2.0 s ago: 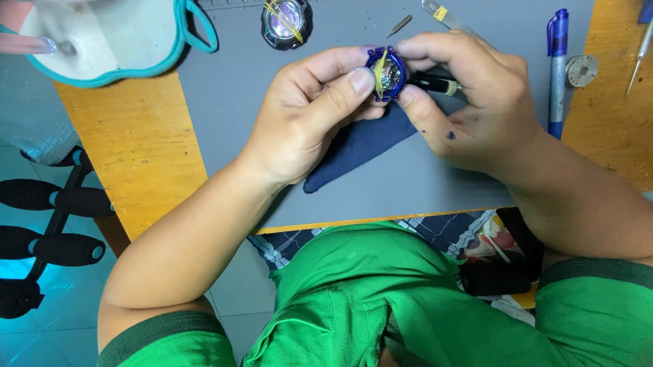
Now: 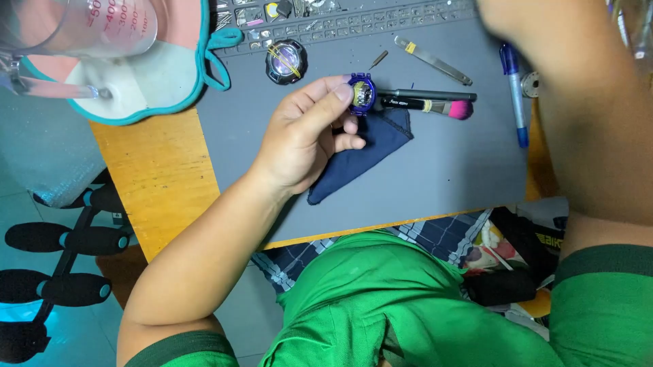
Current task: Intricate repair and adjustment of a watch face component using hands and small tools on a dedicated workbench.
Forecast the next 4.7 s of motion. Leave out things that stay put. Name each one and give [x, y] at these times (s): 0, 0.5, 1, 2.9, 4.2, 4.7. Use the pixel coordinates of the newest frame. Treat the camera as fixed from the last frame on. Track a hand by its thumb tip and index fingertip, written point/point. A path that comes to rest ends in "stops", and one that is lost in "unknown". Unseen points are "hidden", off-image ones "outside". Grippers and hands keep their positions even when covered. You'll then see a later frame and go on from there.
blue watch case wrapped with yellow bands: [360, 94] [365, 95] [366, 98] [362, 96] [377, 116] [369, 107]
yellow rubber band: hidden hidden hidden [402, 17] [385, 107] [372, 118]
left hand: [347, 92]/[357, 86] [351, 96]/[363, 88] [350, 98]/[362, 88] [351, 101]/[358, 78] [374, 131]/[379, 92] [362, 118]/[367, 83]

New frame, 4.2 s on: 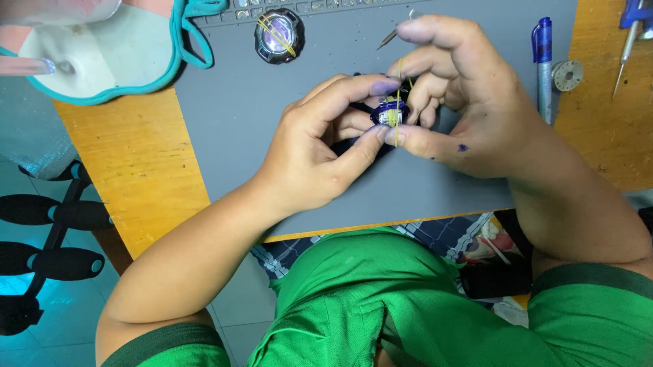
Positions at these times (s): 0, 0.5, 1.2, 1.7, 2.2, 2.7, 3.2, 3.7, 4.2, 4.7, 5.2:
blue watch case wrapped with yellow bands: [390, 113] [380, 101] [354, 78] [343, 65] [350, 71] [376, 108] [400, 151] [395, 142] [383, 108] [392, 102] [403, 100]
yellow rubber band: [399, 102] [383, 112] [365, 111] [350, 124] [360, 116] [391, 133] [420, 136] [407, 114] [398, 91] [402, 69] [415, 64]
left hand: [384, 131]/[394, 84] [372, 117]/[381, 73] [336, 94]/[348, 44] [327, 78]/[336, 38] [328, 85]/[344, 45] [351, 114]/[380, 74] [386, 157]/[411, 129] [387, 148]/[387, 129] [372, 120]/[372, 96] [369, 120]/[381, 79] [377, 111]/[373, 112]
right hand: [390, 138]/[408, 35] [388, 133]/[410, 88] [379, 132]/[380, 141] [381, 169]/[379, 178] [390, 135]/[392, 149] [441, 97]/[440, 113] [442, 81]/[436, 106] [429, 87]/[415, 105] [396, 128]/[386, 74] [401, 115]/[394, 53] [417, 109]/[408, 48]

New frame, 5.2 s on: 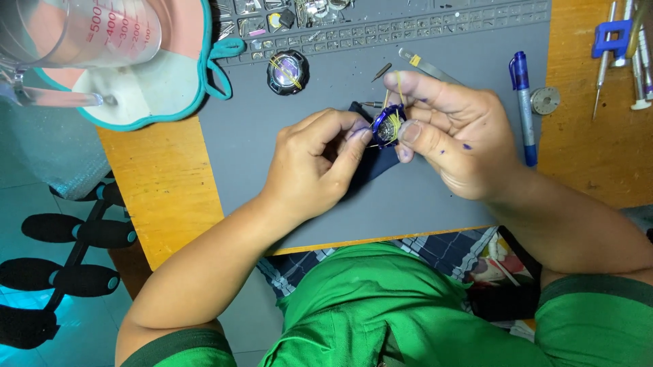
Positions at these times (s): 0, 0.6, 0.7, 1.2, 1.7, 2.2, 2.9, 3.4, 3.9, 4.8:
blue watch case wrapped with yellow bands: [388, 125] [381, 130] [375, 131] [369, 133] [362, 132] [367, 133] [359, 131] [356, 130] [339, 122] [366, 150]
yellow rubber band: [397, 96] [392, 101] [387, 108] [380, 116] [374, 135] [372, 147] [360, 146] [354, 151] [341, 147] [372, 136]
left hand: [366, 135]/[363, 135] [365, 152]/[363, 115] [367, 149]/[358, 132] [367, 145]/[350, 148] [363, 139]/[345, 148] [365, 139]/[354, 153] [350, 128]/[359, 122] [347, 123]/[363, 117] [327, 109]/[343, 102] [353, 138]/[372, 127]
right hand: [400, 133]/[391, 83] [394, 136]/[388, 85] [387, 141]/[382, 92] [383, 146]/[374, 103] [397, 146]/[376, 119] [380, 155]/[375, 150] [369, 160]/[364, 152] [364, 158]/[354, 150] [358, 160]/[346, 151] [388, 130]/[389, 100]

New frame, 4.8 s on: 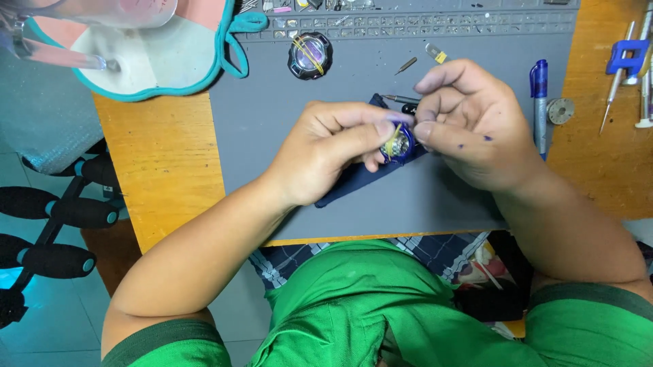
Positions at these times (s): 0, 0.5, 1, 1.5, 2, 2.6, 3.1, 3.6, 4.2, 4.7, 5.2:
blue watch case wrapped with yellow bands: [397, 143] [409, 167] [403, 146] [382, 117] [379, 119] [400, 167] [372, 144] [387, 167] [395, 131] [373, 112] [366, 110]
yellow rubber band: [402, 129] [422, 141] [414, 137] [385, 138] [376, 138] [408, 155] [402, 161] [426, 156] [419, 137] [370, 130] [360, 133]
left hand: [387, 129]/[405, 120] [402, 155]/[406, 146] [400, 141]/[399, 127] [375, 114]/[376, 104] [364, 105]/[373, 112] [386, 147]/[405, 145] [354, 124]/[378, 118] [377, 145]/[399, 144] [392, 126]/[388, 124] [361, 103]/[363, 107] [352, 95]/[357, 111]
right hand: [421, 125]/[424, 93] [441, 130]/[442, 92] [450, 139]/[479, 138] [398, 171]/[419, 179] [382, 151]/[403, 145] [429, 154]/[431, 112] [444, 160]/[453, 129] [487, 133]/[459, 100] [501, 184]/[464, 67] [397, 205]/[384, 168] [389, 182]/[371, 156]

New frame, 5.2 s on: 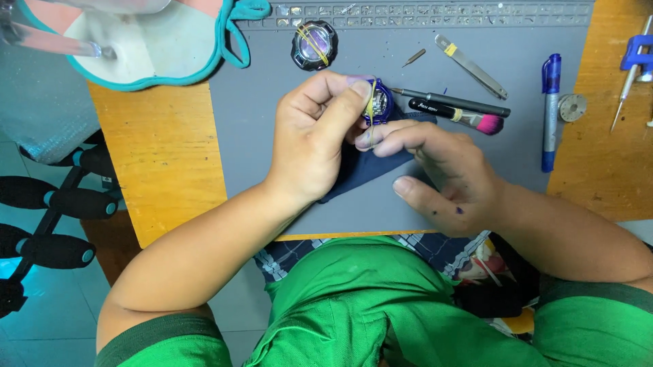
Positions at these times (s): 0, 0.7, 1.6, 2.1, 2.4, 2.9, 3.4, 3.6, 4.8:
blue watch case wrapped with yellow bands: [377, 103] [396, 120] [385, 108] [383, 130] [383, 140] [395, 117] [408, 114] [409, 110] [408, 108]
yellow rubber band: [371, 127] [390, 140] [390, 145] [414, 140] [416, 145] [442, 120] [442, 114] [441, 109] [435, 114]
left hand: [363, 87]/[368, 104] [378, 102]/[392, 106] [369, 91]/[377, 99] [373, 107]/[384, 116] [373, 116]/[390, 118] [379, 100]/[399, 96] [393, 101]/[406, 91] [394, 101]/[407, 89] [413, 121]/[401, 98]
right hand: [400, 179]/[382, 152] [403, 145]/[432, 134] [388, 190]/[398, 179] [401, 204]/[400, 194] [432, 177]/[438, 158] [589, 126]/[520, 11] [627, 175]/[522, 11] [608, 184]/[522, 14] [647, 138]/[516, 6]

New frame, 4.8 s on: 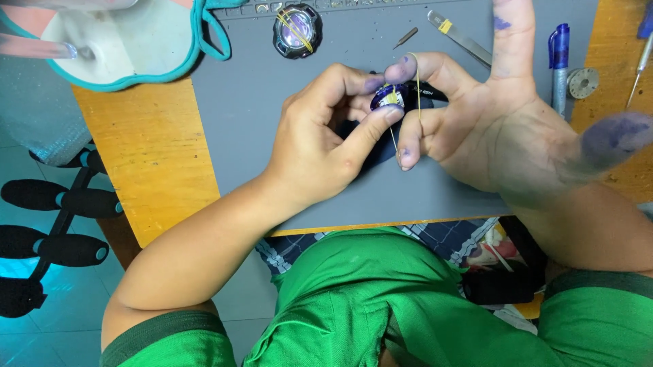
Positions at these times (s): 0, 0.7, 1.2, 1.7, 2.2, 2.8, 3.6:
blue watch case wrapped with yellow bands: [389, 100] [390, 108] [382, 116] [387, 140] [392, 162] [392, 196] [397, 137]
yellow rubber band: [416, 106] [416, 90] [405, 123] [406, 150] [407, 174] [416, 207] [398, 129]
left hand: [394, 113]/[380, 89] [396, 119]/[380, 107] [388, 128]/[369, 118] [398, 162]/[378, 149] [397, 175]/[376, 165] [385, 203]/[389, 185] [382, 127]/[403, 97]
right hand: [645, 130]/outside outside/[467, 62] [469, 217]/[433, 121] [397, 169]/[395, 111] [368, 136]/[385, 118] [436, 259]/[383, 187] [446, 198]/[532, 3]

